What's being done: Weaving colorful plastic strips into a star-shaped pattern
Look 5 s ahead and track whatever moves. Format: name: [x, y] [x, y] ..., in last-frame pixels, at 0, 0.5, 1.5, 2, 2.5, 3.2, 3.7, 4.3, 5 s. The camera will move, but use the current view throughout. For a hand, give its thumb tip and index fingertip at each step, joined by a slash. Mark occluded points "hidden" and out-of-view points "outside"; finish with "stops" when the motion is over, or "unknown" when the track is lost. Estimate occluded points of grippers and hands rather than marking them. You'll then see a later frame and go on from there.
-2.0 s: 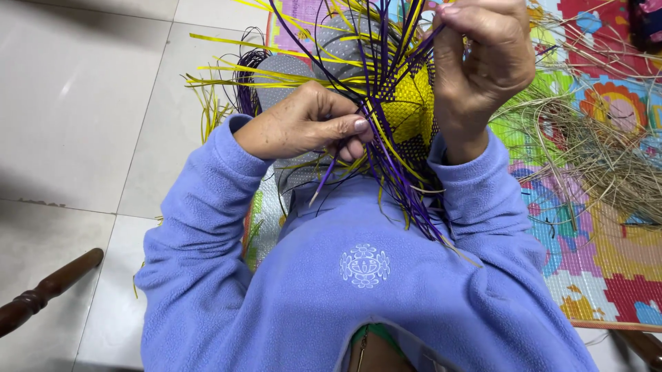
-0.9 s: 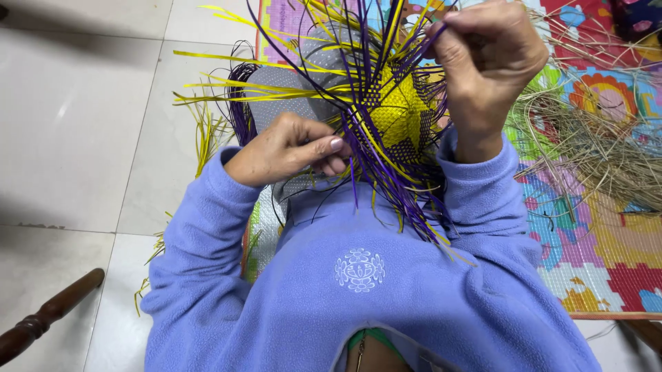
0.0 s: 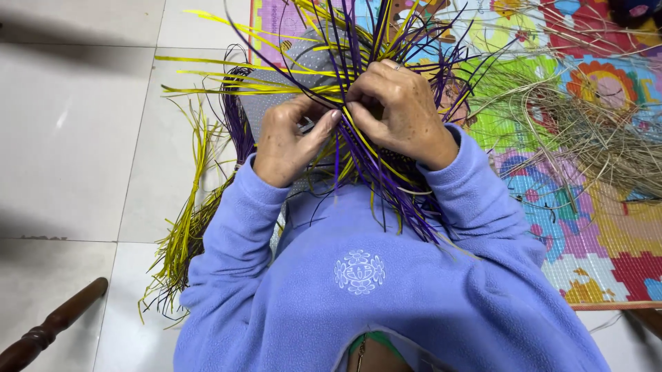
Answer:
left hand: [334, 118]/[328, 111] [331, 125]/[331, 133] [328, 124]/[328, 129] [332, 131]/[327, 123] [326, 126]/[327, 129] [324, 124]/[324, 129] [334, 125]/[329, 122] [326, 126]/[324, 146] [334, 133]/[330, 137]
right hand: [355, 105]/[357, 100] [345, 120]/[347, 116] [345, 141]/[349, 144] [334, 142]/[313, 139] [314, 141]/[310, 141] [326, 144]/[326, 145] [355, 151]/[359, 143] [340, 151]/[353, 150] [341, 130]/[337, 122]

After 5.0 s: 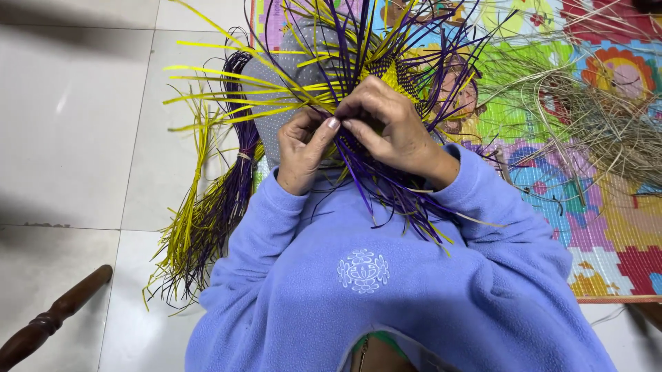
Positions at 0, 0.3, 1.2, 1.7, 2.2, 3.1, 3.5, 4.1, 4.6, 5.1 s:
left hand: [337, 124]/[333, 128] [335, 125]/[335, 129] [329, 117]/[334, 120] [315, 128]/[327, 127] [318, 126]/[328, 128] [334, 117]/[335, 124] [335, 119]/[333, 124] [340, 119]/[339, 121] [339, 119]/[335, 124] [335, 124]/[336, 116]
right hand: [344, 121]/[340, 112] [345, 122]/[343, 114] [348, 123]/[345, 117] [351, 117]/[339, 114] [350, 115]/[337, 113] [345, 131]/[354, 124] [345, 130]/[358, 130] [359, 148]/[364, 144] [357, 115]/[335, 103] [352, 113]/[327, 79]

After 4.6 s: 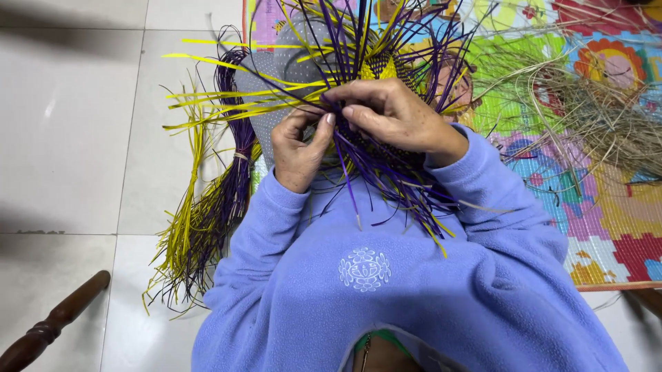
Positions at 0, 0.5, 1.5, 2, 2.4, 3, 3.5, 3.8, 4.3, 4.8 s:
right hand: [350, 114]/[327, 102] [345, 111]/[319, 78] [347, 125]/[343, 120] [339, 125]/[337, 113] [343, 119]/[336, 109] [347, 118]/[337, 106] [353, 121]/[341, 106] [354, 119]/[341, 105] [357, 122]/[341, 104] [336, 123]/[335, 121]

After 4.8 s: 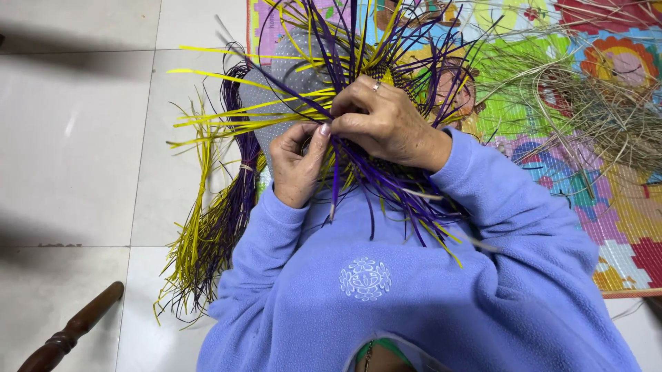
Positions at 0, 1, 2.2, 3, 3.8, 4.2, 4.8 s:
yellow and purple woven star piece: [376, 103] [372, 98] [375, 102] [368, 102] [368, 102] [346, 80] [380, 86]
left hand: [325, 128]/[328, 134] [322, 126]/[328, 126] [296, 93]/[299, 92] [284, 147]/[285, 140] [325, 127]/[325, 139] [317, 107]/[314, 107] [348, 117]/[347, 120]
right hand: [333, 129]/[332, 127] [346, 133]/[333, 130] [332, 146]/[332, 122] [335, 161]/[347, 137] [335, 172]/[341, 143] [379, 122]/[346, 106] [429, 187]/[419, 126]

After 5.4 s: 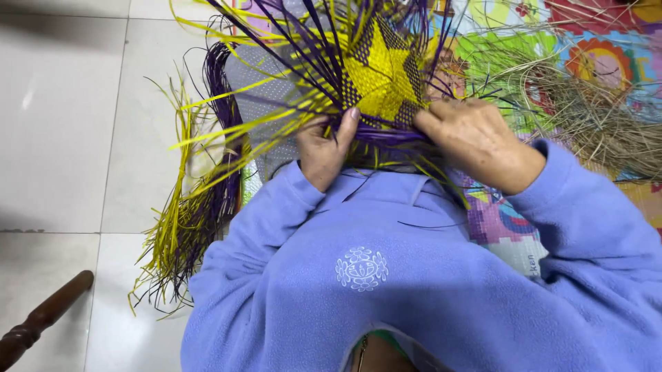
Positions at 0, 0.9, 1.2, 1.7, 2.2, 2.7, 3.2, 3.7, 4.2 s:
left hand: [357, 112]/[354, 108] [358, 138]/[349, 122] [353, 136]/[349, 125] [344, 133]/[337, 127] [343, 130]/[331, 125] [343, 129]/[332, 124] [340, 135]/[332, 125] [337, 134]/[330, 127] [334, 124]/[329, 128]
right hand: [442, 136]/[428, 121] [364, 127]/[358, 121] [364, 119]/[353, 116] [352, 125]/[344, 115] [349, 127]/[337, 114] [351, 116]/[329, 115] [323, 123]/[320, 114] [328, 118]/[333, 108] [353, 119]/[345, 116]

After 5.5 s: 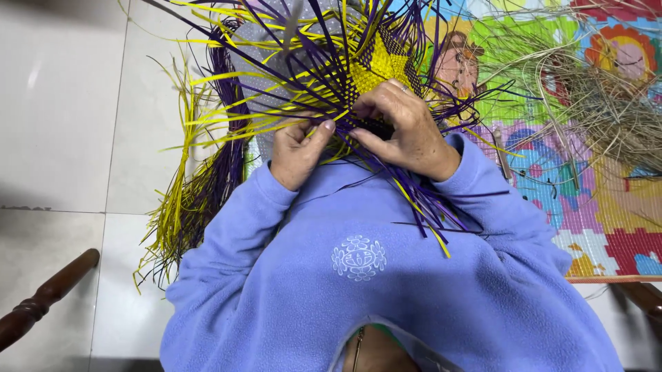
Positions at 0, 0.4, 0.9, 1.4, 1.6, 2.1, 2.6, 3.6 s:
right hand: [350, 128]/[354, 110] [351, 127]/[350, 115] [332, 121]/[332, 120] [349, 143]/[353, 142] [356, 147]/[356, 150] [364, 132]/[367, 127] [351, 135]/[359, 128] [347, 125]/[337, 128]

